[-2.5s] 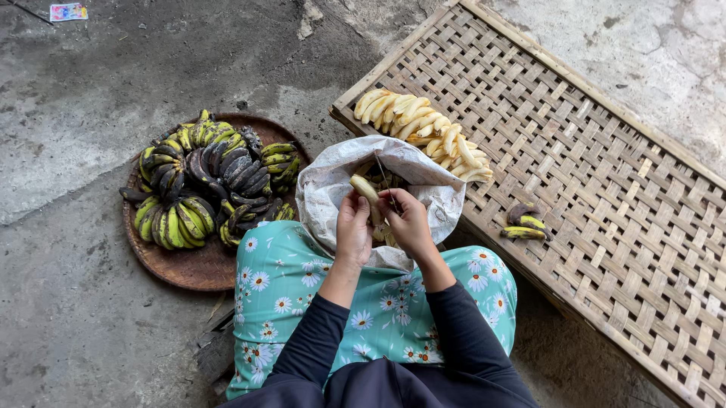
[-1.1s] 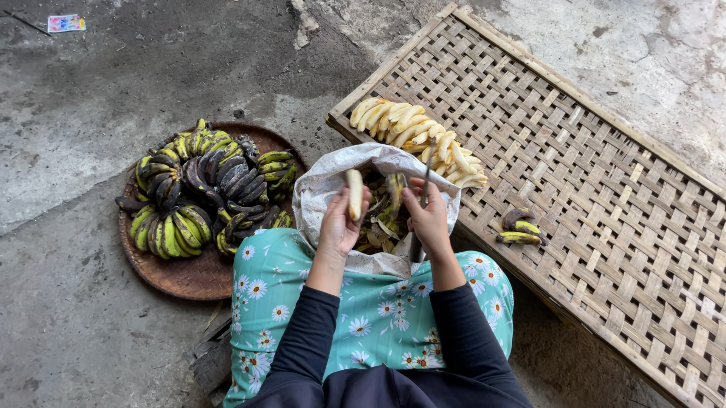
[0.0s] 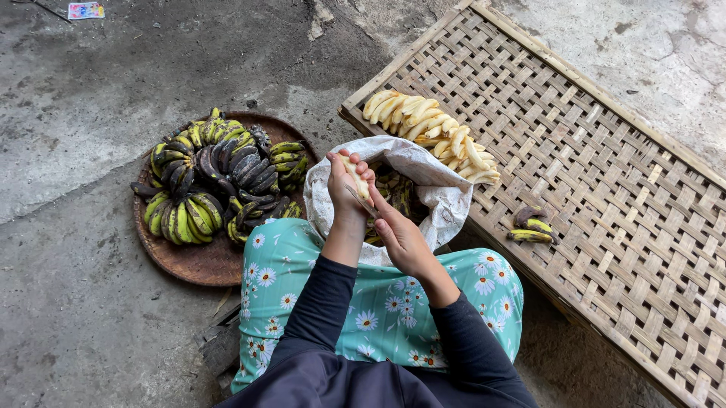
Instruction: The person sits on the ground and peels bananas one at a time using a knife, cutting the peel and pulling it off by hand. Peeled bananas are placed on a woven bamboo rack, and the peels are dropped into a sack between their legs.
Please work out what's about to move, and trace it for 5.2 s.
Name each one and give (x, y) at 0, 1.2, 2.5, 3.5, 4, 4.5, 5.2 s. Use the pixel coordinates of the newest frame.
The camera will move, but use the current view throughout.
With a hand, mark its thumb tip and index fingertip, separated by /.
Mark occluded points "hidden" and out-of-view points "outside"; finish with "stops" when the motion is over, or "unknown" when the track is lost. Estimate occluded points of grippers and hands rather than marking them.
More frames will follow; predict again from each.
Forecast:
knife: (365, 204) hidden (623, 267) (396, 181) (383, 183) (410, 181) (456, 188)
small banana: (357, 181) (381, 197) (481, 135) stops
small banana: (531, 236) (531, 236) (531, 244) (376, 182) (373, 207) (383, 201) (348, 182)
left hand: (327, 153)/(344, 154) (362, 172)/(384, 167) (524, 248)/(538, 242) (389, 188)/(371, 169) (375, 200)/(386, 199) (389, 206)/(391, 191) (341, 185)/(341, 170)
right hand: (376, 221)/(373, 186) (388, 205)/(385, 171) (632, 260)/(656, 261) (400, 200)/(410, 183) (397, 202)/(402, 195) (407, 181)/(423, 173) (444, 175)/(437, 179)

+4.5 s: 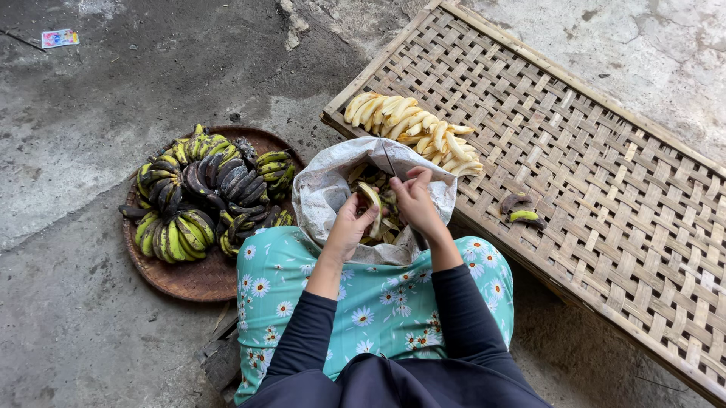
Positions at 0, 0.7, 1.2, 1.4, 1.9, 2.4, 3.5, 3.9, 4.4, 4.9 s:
knife: (396, 179) (441, 182) (375, 186) (375, 186) (397, 179) (418, 191) (351, 204) (409, 185) (478, 163) (606, 236)
small banana: (371, 201) (335, 185) (361, 191) (366, 192) (372, 189) (344, 198) (351, 196) (365, 199) (426, 152) (469, 124)
left hand: (378, 205)/(378, 190) (329, 189)/(327, 175) (337, 184)/(363, 180) (348, 182)/(374, 179) (382, 198)/(377, 183) (327, 184)/(338, 173) (323, 167)/(340, 168) (339, 170)/(359, 169) (442, 149)/(438, 141) (520, 190)/(514, 175)
right hand: (393, 179)/(408, 171) (428, 171)/(422, 175) (375, 202)/(376, 189) (377, 196)/(380, 188) (391, 193)/(391, 197) (403, 184)/(406, 178) (370, 218)/(358, 190) (375, 208)/(368, 178) (472, 179)/(497, 156) (599, 231)/(625, 233)

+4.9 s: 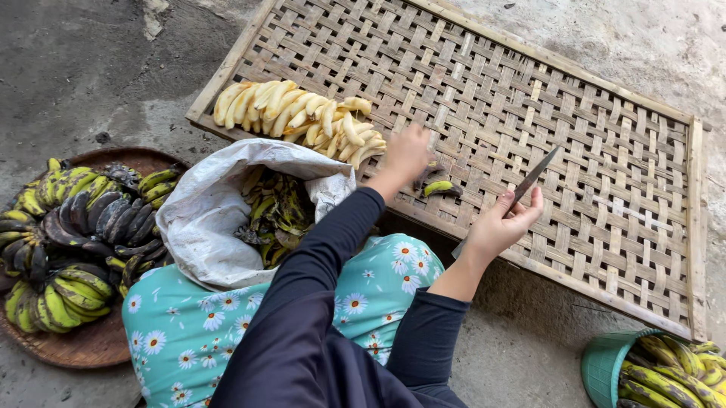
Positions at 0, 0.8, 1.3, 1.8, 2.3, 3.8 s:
knife: (516, 195) (350, 172) (249, 203) (287, 181) (252, 198) (252, 224)
small banana: (441, 188) (313, 161) (223, 208) (254, 238) (229, 217) (218, 218)
left hand: (433, 157)/(425, 142) (327, 161)/(329, 154) (254, 205)/(245, 190) (252, 223)/(283, 215) (254, 206)/(243, 197) (228, 211)/(230, 201)
right hand: (509, 191)/(533, 188) (355, 187)/(366, 149) (262, 222)/(264, 199) (291, 190)/(296, 181) (269, 217)/(264, 185) (264, 230)/(252, 202)

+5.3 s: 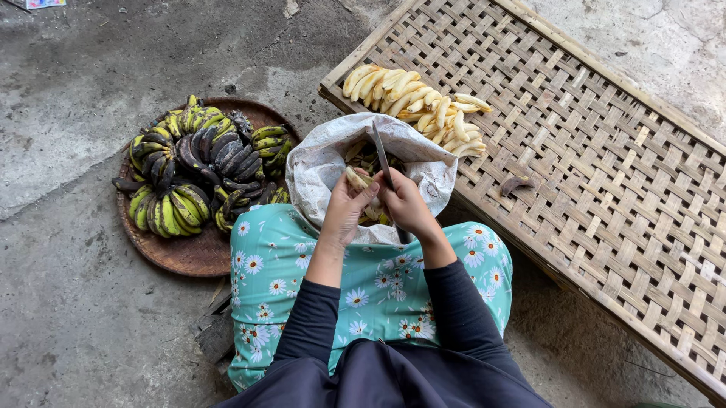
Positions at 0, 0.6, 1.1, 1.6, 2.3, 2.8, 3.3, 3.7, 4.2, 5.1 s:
knife: (386, 170) (405, 170) (411, 161) (340, 197) (344, 186) (446, 173) (542, 161) (576, 202) (534, 184) (356, 182)
small banana: (358, 181) (360, 172) (350, 185) (328, 172) (342, 179) (364, 175) (479, 135) (476, 161) stops
small banana: (515, 184) (515, 184) (515, 184) (515, 184) (515, 184) (515, 184) (515, 184) (520, 180) (520, 153) (349, 172)
left hand: (372, 186)/(366, 174) (366, 175)/(366, 161) (337, 171)/(350, 162) (297, 152)/(314, 149) (317, 153)/(333, 155) (338, 147)/(358, 147) (481, 142)/(477, 129) (509, 182)/(504, 167) (517, 164)/(519, 161) (356, 170)/(365, 171)
right hand: (376, 185)/(375, 186) (391, 168)/(390, 173) (397, 163)/(403, 158) (359, 208)/(345, 177) (362, 201)/(350, 170) (375, 189)/(365, 156) (528, 172)/(563, 157) (569, 199)/(598, 196) (539, 173)/(561, 156) (363, 196)/(370, 170)

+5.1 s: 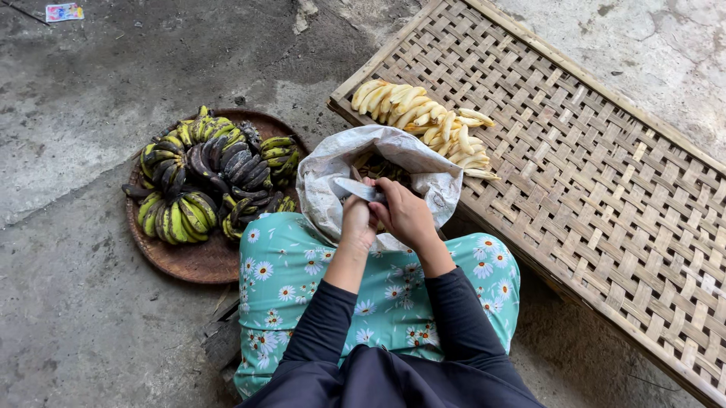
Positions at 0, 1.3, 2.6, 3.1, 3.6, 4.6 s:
knife: (365, 192) (394, 168) (387, 184) (382, 172) (439, 165) (340, 211)
small banana: (358, 181) (376, 188) (353, 184) (366, 197) (358, 191) (324, 182)
left hand: (363, 181)/(372, 181) (377, 187)/(382, 177) (323, 175)/(335, 173) (352, 178)/(363, 183) (351, 187)/(358, 175) (292, 167)/(314, 156)
right hand: (371, 205)/(379, 180) (381, 187)/(387, 168) (373, 187)/(371, 176) (388, 189)/(387, 181) (431, 164)/(430, 168) (358, 225)/(344, 192)

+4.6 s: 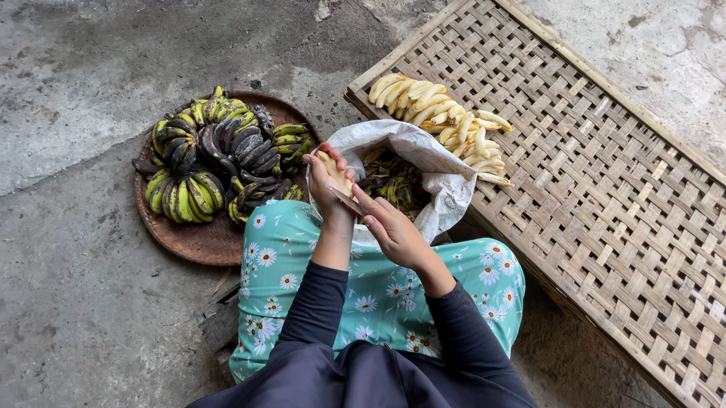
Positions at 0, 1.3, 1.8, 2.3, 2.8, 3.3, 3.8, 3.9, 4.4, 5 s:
knife: (349, 204) hidden (520, 163) (572, 184) (586, 236) (561, 222) (554, 223) (553, 223) (556, 223) (539, 218)
small banana: (335, 173) (371, 189) (464, 144) (505, 168) (499, 183) stops
bunch of green and black bananas: (252, 198) (252, 198) (252, 198) (252, 198) (252, 198) (252, 198) (252, 198) (252, 198) (250, 195) (229, 180)
left hand: (304, 155)/(327, 146) (343, 160)/(371, 161) (486, 145)/(480, 135) (521, 176)/(520, 158) (206, 193)/(194, 193) (264, 209)/(275, 211) (263, 210)/(270, 217) (264, 214)/(271, 223) (258, 204)/(266, 209) (240, 183)/(230, 187)
right hand: (366, 219)/(354, 185) (382, 202)/(377, 168) (509, 182)/(544, 161) (559, 191)/(589, 183) (598, 221)/(585, 217) (577, 208)/(558, 200) (566, 209)/(551, 200) (564, 209)/(550, 200) (571, 214)/(552, 203) (556, 205)/(536, 196)

